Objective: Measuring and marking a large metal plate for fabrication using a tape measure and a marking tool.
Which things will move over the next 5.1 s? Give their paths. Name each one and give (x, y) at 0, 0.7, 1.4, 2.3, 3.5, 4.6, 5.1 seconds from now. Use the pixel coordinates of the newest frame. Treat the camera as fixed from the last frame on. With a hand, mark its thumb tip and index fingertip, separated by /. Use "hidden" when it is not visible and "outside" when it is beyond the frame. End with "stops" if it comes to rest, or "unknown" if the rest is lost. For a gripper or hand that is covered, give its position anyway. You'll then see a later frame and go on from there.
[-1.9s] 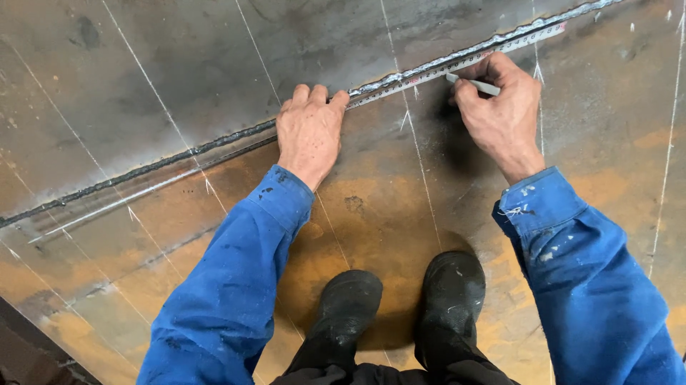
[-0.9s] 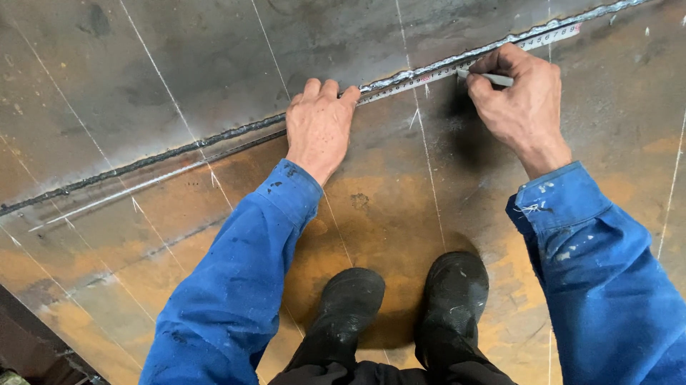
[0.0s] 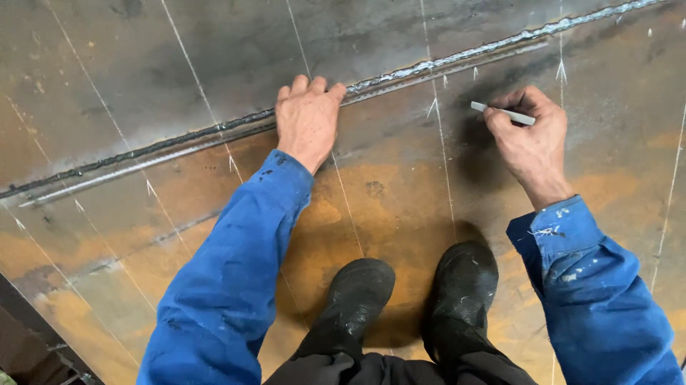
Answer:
long metal measuring tape: (292, 119) (303, 113) (304, 110) (301, 114) (298, 116) stops
white soapstone marking stick: (504, 113) (488, 112) (436, 92) (441, 88) (441, 87) (440, 86) (459, 101)
left hand: (328, 103)/(335, 96) (344, 92)/(348, 87) (346, 91)/(353, 81) stops
right hand: (491, 112)/(494, 110) (476, 111)/(479, 109) (424, 90)/(430, 87) (431, 85)/(434, 85) (432, 83)/(436, 83) (430, 84)/(434, 77) (449, 99)/(453, 97)

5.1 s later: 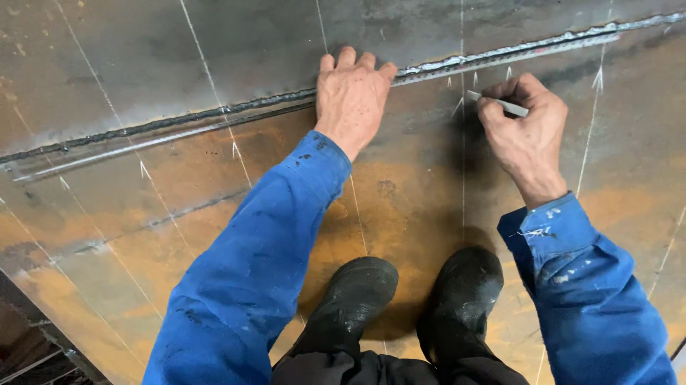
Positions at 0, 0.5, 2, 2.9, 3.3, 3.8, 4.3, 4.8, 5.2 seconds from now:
white soapstone marking stick: (498, 104) (506, 102) (496, 99) (496, 97) (497, 97) (492, 93) (467, 94) (453, 96) (453, 94)
left hand: (378, 83)/(385, 71) (365, 83)/(372, 76) (364, 82)/(373, 74) (362, 84)/(373, 74) (365, 82)/(374, 74) stops
right hand: (489, 100)/(492, 99) (495, 98)/(498, 98) (484, 94)/(489, 95) (483, 92)/(489, 94) (484, 91)/(490, 93) (479, 88)/(484, 86) (457, 89)/(463, 87) (442, 92)/(449, 92) (443, 89)/(446, 88)

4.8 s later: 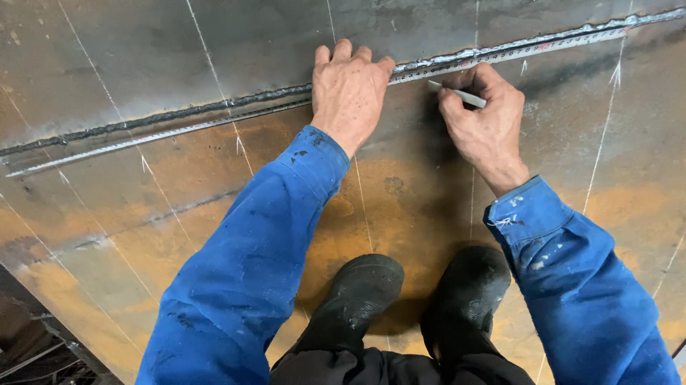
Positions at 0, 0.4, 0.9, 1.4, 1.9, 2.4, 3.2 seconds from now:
long metal measuring tape: (316, 101) (316, 100) (316, 101) (314, 100) (315, 101) (276, 110) (213, 185)
white soapstone marking stick: (459, 94) (460, 91) (458, 90) (458, 91) (456, 92) (447, 188) (473, 270)
left hand: (373, 79)/(380, 71) (374, 80)/(382, 72) (377, 80)/(383, 73) (375, 79)/(382, 71) (376, 78)/(383, 71) (328, 86)/(341, 76) (259, 164)/(261, 162)
right hand: (447, 90)/(455, 90) (448, 86)/(452, 85) (450, 85)/(454, 83) (446, 86)/(450, 83) (449, 85)/(454, 81) (440, 189)/(433, 184) (466, 276)/(457, 269)

